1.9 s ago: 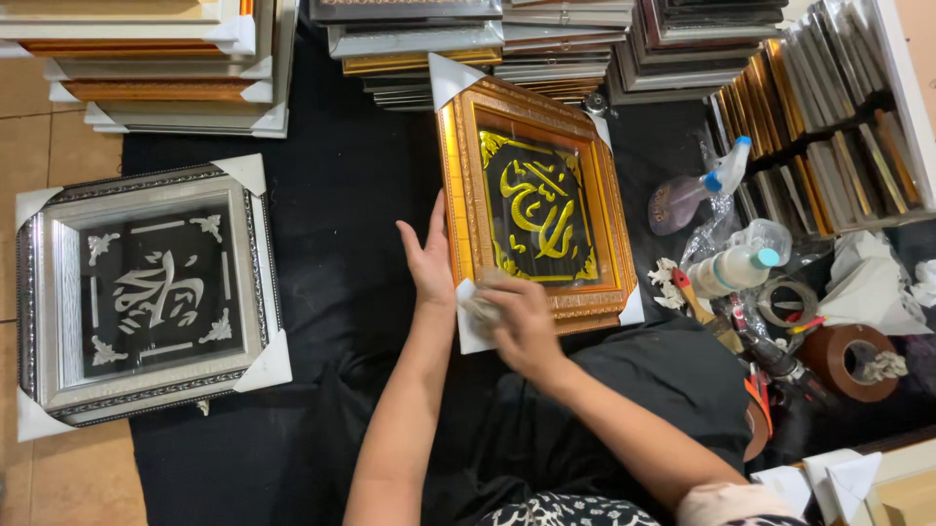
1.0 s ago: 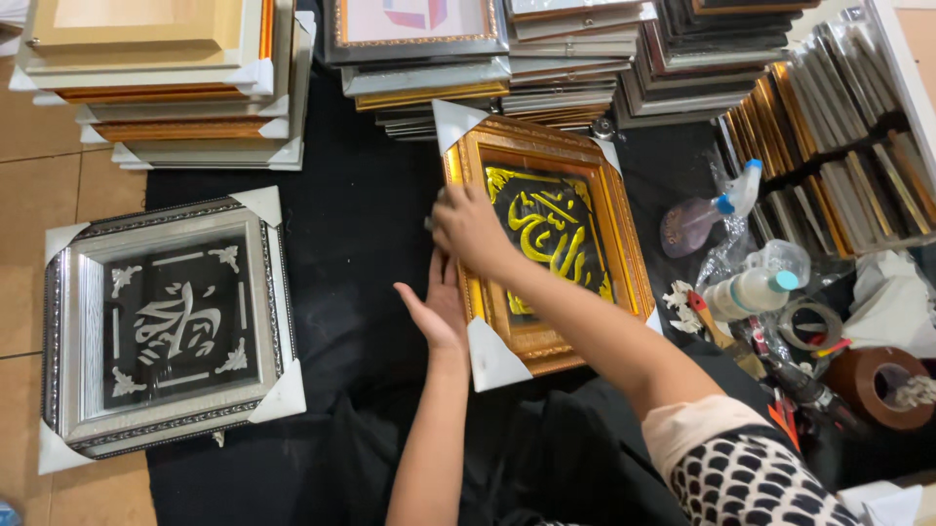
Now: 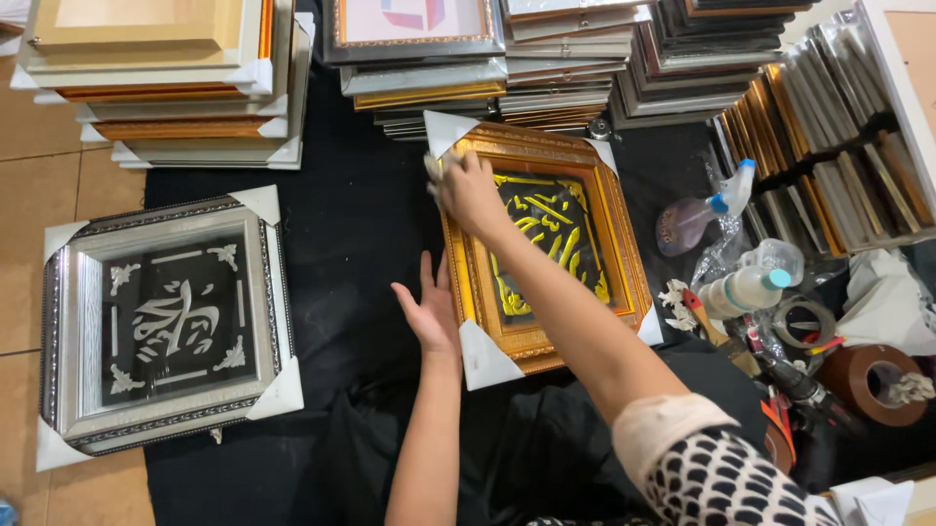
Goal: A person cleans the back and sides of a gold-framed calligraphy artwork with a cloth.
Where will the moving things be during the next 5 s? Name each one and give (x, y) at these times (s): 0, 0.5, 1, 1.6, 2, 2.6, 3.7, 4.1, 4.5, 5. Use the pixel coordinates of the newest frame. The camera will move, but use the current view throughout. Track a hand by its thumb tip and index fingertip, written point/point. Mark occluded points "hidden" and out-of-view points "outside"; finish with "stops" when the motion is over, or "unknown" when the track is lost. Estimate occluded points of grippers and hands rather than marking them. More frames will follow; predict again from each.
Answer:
gold-framed calligraphy artwork: (543, 245) (542, 247) (547, 247) (548, 245) (545, 255) (542, 240) (525, 225) (523, 223) (522, 223) (530, 223)
grey-beige cleaning cloth: (437, 171) (488, 298) (517, 338) (557, 337) (574, 328) (544, 288) (463, 269) (562, 265) (580, 263) (435, 263)
left hand: (391, 283)/(427, 250) (391, 281)/(421, 251) (473, 262)/(451, 234) (478, 258)/(455, 235) (440, 259)/(438, 248) (424, 252)/(430, 247) (408, 229)/(414, 224) (406, 230)/(406, 219) (409, 228)/(406, 215) (417, 224)/(415, 215)
right hand: (443, 189)/(450, 180) (497, 300)/(499, 295) (520, 370)/(509, 348) (564, 367)/(552, 351) (567, 356)/(559, 346) (548, 319)/(534, 304) (449, 294)/(446, 284) (560, 274)/(562, 274) (567, 281)/(568, 276) (428, 259)/(435, 256)

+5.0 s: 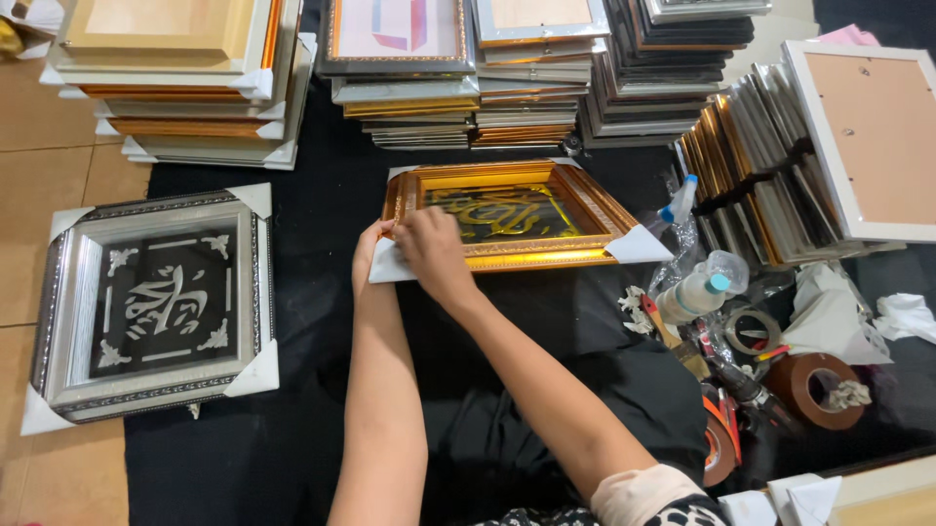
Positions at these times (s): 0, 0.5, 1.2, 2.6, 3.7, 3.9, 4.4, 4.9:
gold-framed calligraphy artwork: (505, 216) (516, 210) (518, 209) (516, 215) (514, 215) (515, 215) (505, 222) (524, 235)
grey-beige cleaning cloth: (402, 234) (443, 258) (474, 229) (570, 245) (652, 230) (663, 230) (658, 301) (648, 322)
left hand: (398, 211)/(398, 204) (406, 217)/(405, 202) (410, 215)/(407, 201) (409, 219)/(406, 204) (404, 221)/(400, 206) (403, 221)/(400, 207) (388, 207)/(398, 207) (396, 273)/(424, 267)
right hand: (395, 230)/(403, 227) (441, 261)/(443, 250) (475, 242)/(473, 243) (562, 267)/(565, 258) (657, 229)/(661, 231) (663, 203)/(662, 225) (644, 241)/(635, 254) (635, 273)/(621, 273)

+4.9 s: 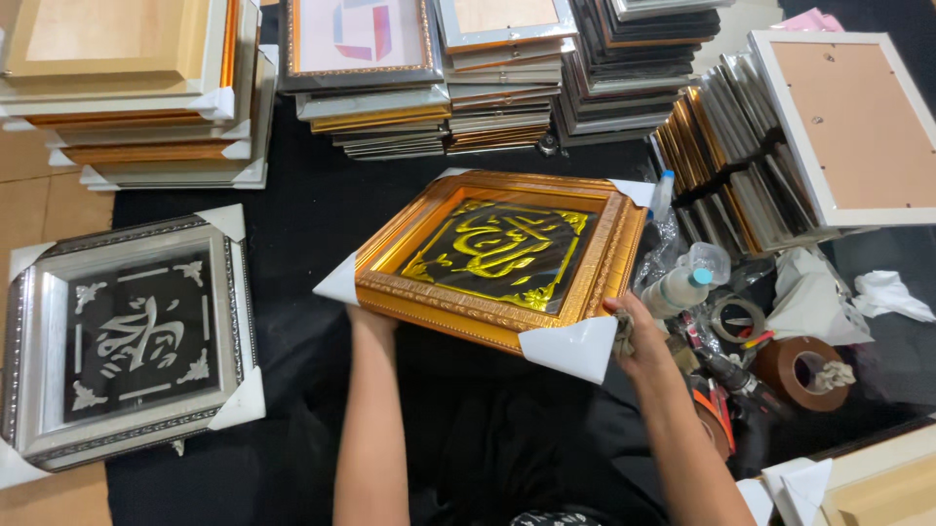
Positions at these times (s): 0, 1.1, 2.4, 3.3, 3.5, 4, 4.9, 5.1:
gold-framed calligraphy artwork: (494, 256) (494, 231) (483, 226) (484, 231) (484, 232) (487, 227) (486, 240) (485, 241)
grey-beige cleaning cloth: (622, 335) (444, 325) (367, 292) (463, 274) (434, 281) (436, 270) (435, 283) (531, 273)
left hand: (369, 303)/(398, 293) (383, 262)/(400, 264) (365, 254)/(393, 266) (368, 254)/(385, 259) (370, 255)/(385, 260) (374, 254)/(385, 259) (376, 265)/(386, 265) (376, 271)/(379, 265)
right hand: (605, 287)/(593, 287) (453, 286)/(478, 276) (356, 322)/(354, 307) (471, 300)/(462, 289) (426, 313)/(420, 292) (437, 288)/(433, 280) (429, 299)/(440, 293) (529, 298)/(530, 289)

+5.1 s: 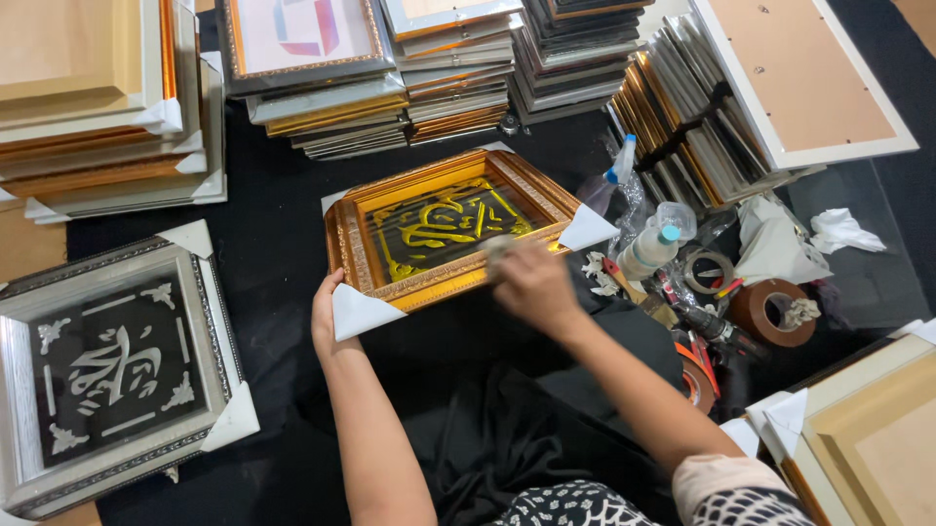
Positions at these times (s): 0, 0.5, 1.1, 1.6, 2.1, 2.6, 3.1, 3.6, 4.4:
grey-beige cleaning cloth: (499, 254) (441, 274) (507, 260) (578, 234) (561, 245) (537, 267) (451, 291) (574, 251) (591, 282)
left hand: (346, 273)/(349, 266) (345, 273)/(347, 268) (346, 280)/(345, 273) (340, 272)/(335, 260) (338, 270)/(331, 257) (337, 267)/(328, 250) (338, 269)/(328, 252) (332, 275)/(325, 262) (349, 252)/(349, 233)
right hand: (500, 279)/(499, 270) (443, 302)/(434, 287) (506, 281)/(500, 273) (565, 247)/(563, 235) (565, 252)/(572, 248) (548, 255)/(549, 249) (461, 297)/(454, 284) (582, 269)/(571, 231) (604, 284)/(589, 264)

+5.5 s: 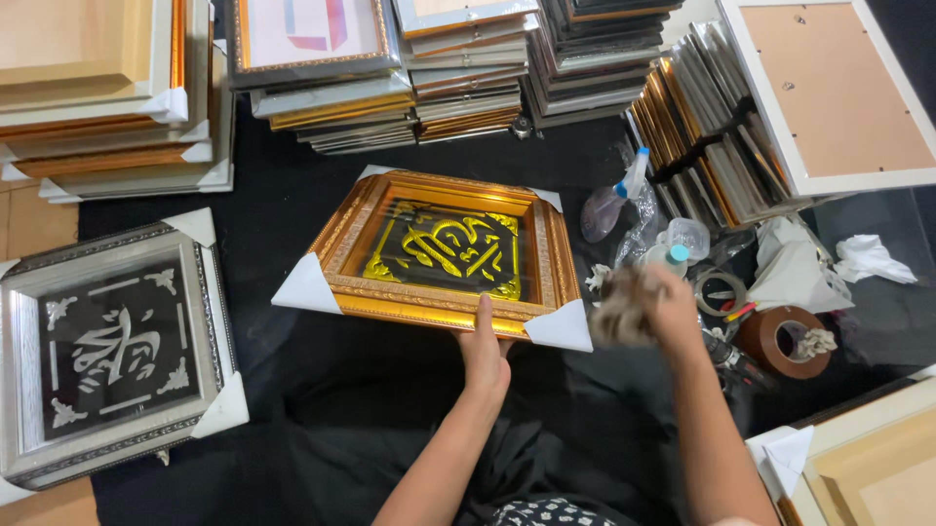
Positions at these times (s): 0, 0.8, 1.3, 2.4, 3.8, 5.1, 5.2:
gold-framed calligraphy artwork: (446, 251) (429, 255) (434, 278) (466, 239) (470, 236) (479, 237) (478, 236)
grey-beige cleaning cloth: (624, 308) (576, 281) (576, 307) (566, 329) (472, 288) (469, 304) (463, 298)
left hand: (489, 291)/(446, 308) (383, 306)/(376, 296) (357, 328)/(361, 319) (349, 271)/(362, 269) (353, 271)/(369, 273) stops
right hand: (618, 286)/(624, 271) (578, 242)/(563, 251) (573, 267)/(571, 262) (583, 281)/(575, 289) (417, 317)/(408, 302) (416, 322)/(415, 316) (409, 318)/(411, 312)

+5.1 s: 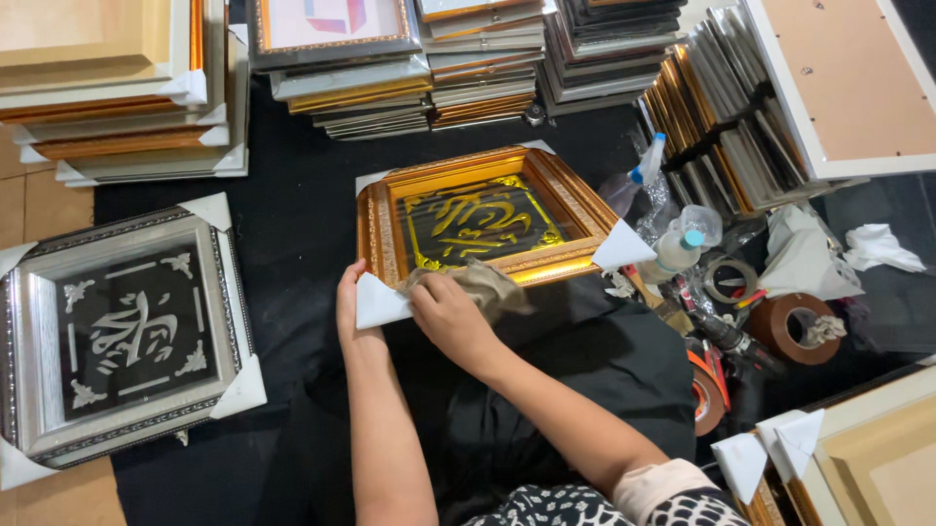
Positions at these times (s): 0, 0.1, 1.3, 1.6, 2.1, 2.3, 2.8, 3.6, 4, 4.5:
grey-beige cleaning cloth: (480, 286) (475, 280) (433, 260) (439, 280) (434, 266) (448, 280) (607, 266) (595, 260) (611, 250) (598, 240)
left hand: (367, 261)/(378, 261) (367, 262)/(377, 262) (370, 275)/(377, 273) (367, 270)/(374, 266) (362, 265)/(367, 261) (358, 261)/(363, 256) (361, 261)/(367, 256) (352, 245)/(357, 239) (351, 240)/(357, 236) (352, 236)/(359, 235)
right hand: (427, 305)/(427, 298) (421, 300)/(423, 294) (404, 291)/(415, 278) (444, 288)/(440, 279) (451, 310)/(433, 298) (475, 301)/(464, 287) (634, 244)/(625, 228) (606, 234)/(605, 224) (628, 204)/(621, 206) (606, 220)/(603, 223)

